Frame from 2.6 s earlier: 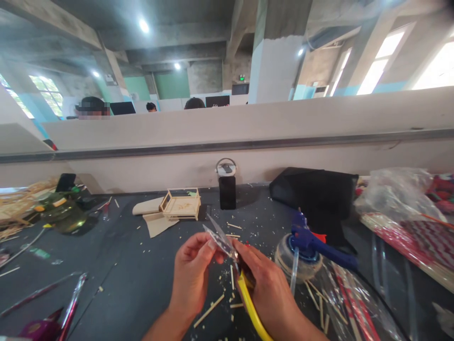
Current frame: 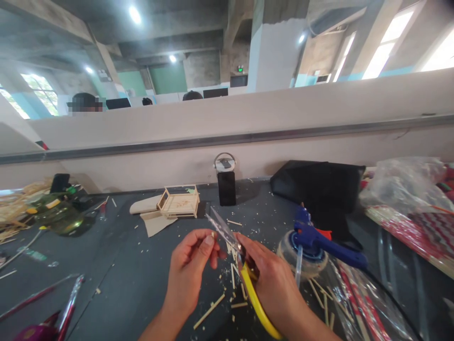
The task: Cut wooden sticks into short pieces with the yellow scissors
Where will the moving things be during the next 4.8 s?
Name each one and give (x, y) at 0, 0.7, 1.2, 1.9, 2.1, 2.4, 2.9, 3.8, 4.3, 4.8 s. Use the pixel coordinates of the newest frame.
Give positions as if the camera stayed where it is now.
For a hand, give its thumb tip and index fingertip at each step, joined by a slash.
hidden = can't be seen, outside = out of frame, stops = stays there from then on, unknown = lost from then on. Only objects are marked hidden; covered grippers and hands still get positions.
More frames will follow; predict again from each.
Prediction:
yellow-handled scissors: (243, 263) (241, 264) (243, 262) (240, 263) (240, 263) (240, 263) (265, 255) (259, 265) (259, 264) (252, 268)
left hand: (214, 237)/(219, 240) (214, 239)/(218, 244) (210, 232)/(214, 236) (215, 237)/(215, 239) (217, 237)/(217, 239) (218, 239)/(218, 242) (204, 295)/(208, 301) outside outside (224, 294)/(224, 294)
right hand: (247, 266)/(231, 239) (253, 269)/(231, 233) (249, 266)/(231, 235) (251, 269)/(230, 235) (252, 269)/(231, 235) (250, 270)/(230, 236) (260, 257)/(247, 228) (259, 271)/(242, 239) (258, 271)/(242, 240) (253, 272)/(236, 241)

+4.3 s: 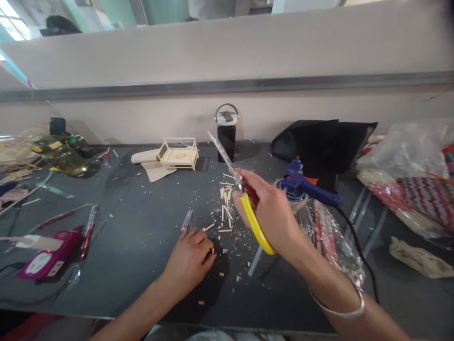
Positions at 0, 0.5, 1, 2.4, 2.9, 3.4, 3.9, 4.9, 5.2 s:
yellow-handled scissors: (243, 194) (237, 197) (232, 199) (231, 199) (245, 191) (245, 191) (246, 192) (228, 198) (228, 199)
short wooden stick piece: hidden (213, 212) hidden hidden (229, 186) (231, 187) (229, 187) (212, 169) (210, 170)
left hand: (212, 252)/(212, 254) (211, 215)/(211, 216) (212, 169)/(211, 171) (212, 172)/(208, 173) (232, 189)/(227, 189) (236, 189)/(230, 188) (232, 186)/(232, 195) (212, 173)/(214, 171) (211, 174)/(214, 172)
right hand: (242, 200)/(230, 176) (237, 200)/(225, 176) (239, 203)/(222, 171) (236, 203)/(221, 179) (234, 185)/(236, 166) (239, 186)/(235, 166) (237, 186)/(232, 164) (237, 204)/(224, 175) (237, 204)/(223, 176)

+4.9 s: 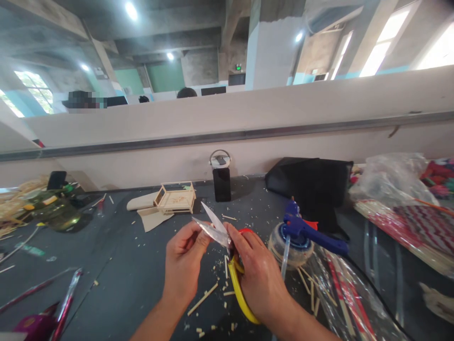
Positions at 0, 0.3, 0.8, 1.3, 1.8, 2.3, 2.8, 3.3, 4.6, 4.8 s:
yellow-handled scissors: (232, 254) (232, 254) (231, 255) (230, 258) (230, 260) (230, 263) (254, 244) (250, 245) (236, 255) (234, 256)
short wooden stick piece: hidden hidden hidden hidden hidden hidden hidden hidden (204, 236) (203, 223)
left hand: (212, 231)/(214, 228) (212, 232)/(214, 228) (211, 233)/(215, 230) (211, 233)/(215, 230) (211, 233)/(214, 228) (215, 235)/(217, 233) (203, 282)/(205, 285) (199, 313)/(206, 315) (205, 235)/(204, 239) (204, 223)/(202, 221)
right hand: (242, 260)/(224, 225) (242, 260)/(224, 227) (242, 261)/(223, 228) (240, 263)/(223, 230) (240, 265)/(223, 231) (236, 270)/(220, 237) (253, 249)/(239, 228) (250, 252)/(235, 228) (240, 256)/(224, 233) (242, 259)/(223, 230)

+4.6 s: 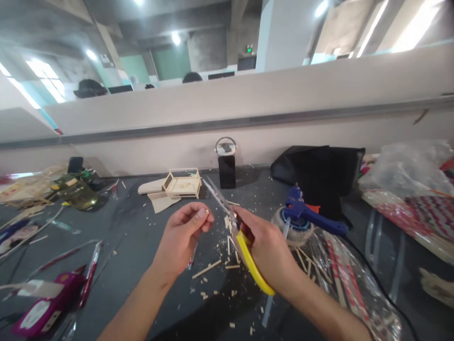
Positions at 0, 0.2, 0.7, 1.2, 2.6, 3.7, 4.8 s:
short wooden stick piece: (209, 211) (207, 200) hidden hidden (233, 216) (215, 204) hidden
left hand: (209, 210)/(209, 214) (209, 200)/(207, 198) (215, 202)/(213, 200) (217, 205)/(215, 202) (239, 218)/(233, 216) (213, 203)/(211, 200) (215, 206)/(213, 204)
right hand: (241, 232)/(227, 212) (243, 234)/(227, 209) (247, 232)/(230, 204) (245, 236)/(228, 206) (243, 225)/(235, 200) (243, 230)/(227, 204) (243, 232)/(228, 209)

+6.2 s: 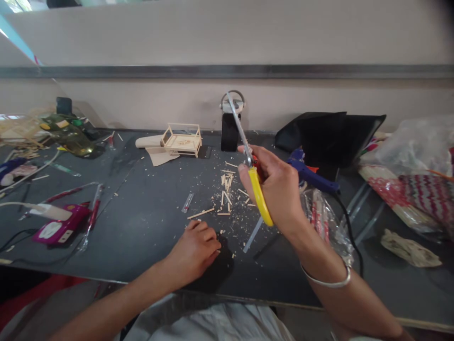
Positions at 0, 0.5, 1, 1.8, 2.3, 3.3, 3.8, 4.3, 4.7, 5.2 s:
yellow-handled scissors: (252, 166) (234, 177) (228, 180) (228, 182) (248, 170) (246, 172) (249, 174) (229, 179) stops
short wooden stick piece: hidden (203, 154) (207, 149) (218, 154) (224, 157) (231, 170) (230, 164) (212, 151) stops
left hand: (219, 250)/(221, 252) (202, 157)/(201, 158) (210, 148)/(208, 149) (213, 149)/(212, 152) (224, 154)/(225, 161) (233, 173)/(232, 174) (231, 168)/(228, 171) (213, 154)/(212, 151) (213, 156)/(213, 153) (214, 159)/(213, 153)
right hand: (247, 171)/(238, 151) (235, 177)/(225, 157) (235, 184)/(221, 156) (232, 186)/(219, 163) (237, 167)/(238, 142) (237, 169)/(236, 144) (238, 172)/(240, 141) (235, 185)/(221, 154) stops

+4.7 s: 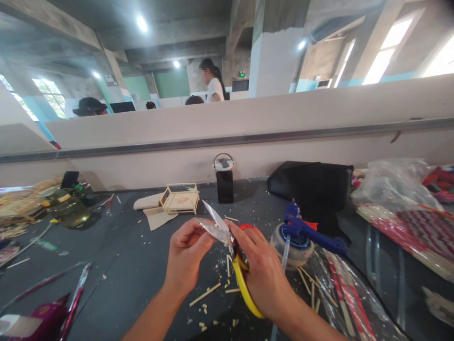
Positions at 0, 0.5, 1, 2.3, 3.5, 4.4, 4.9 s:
yellow-handled scissors: (235, 253) (234, 253) (235, 253) (233, 254) (254, 249) outside outside
left hand: (216, 232)/(215, 229) (217, 235)/(216, 228) (216, 234)/(214, 228) (212, 233)/(216, 234) (197, 317)/(204, 323) (199, 336)/(212, 320) (195, 323)/(201, 336)
right hand: (242, 257)/(224, 223) (242, 259)/(222, 225) (241, 258)/(223, 231) (238, 260)/(221, 228) (247, 252)/(235, 229) outside/(254, 321) outside

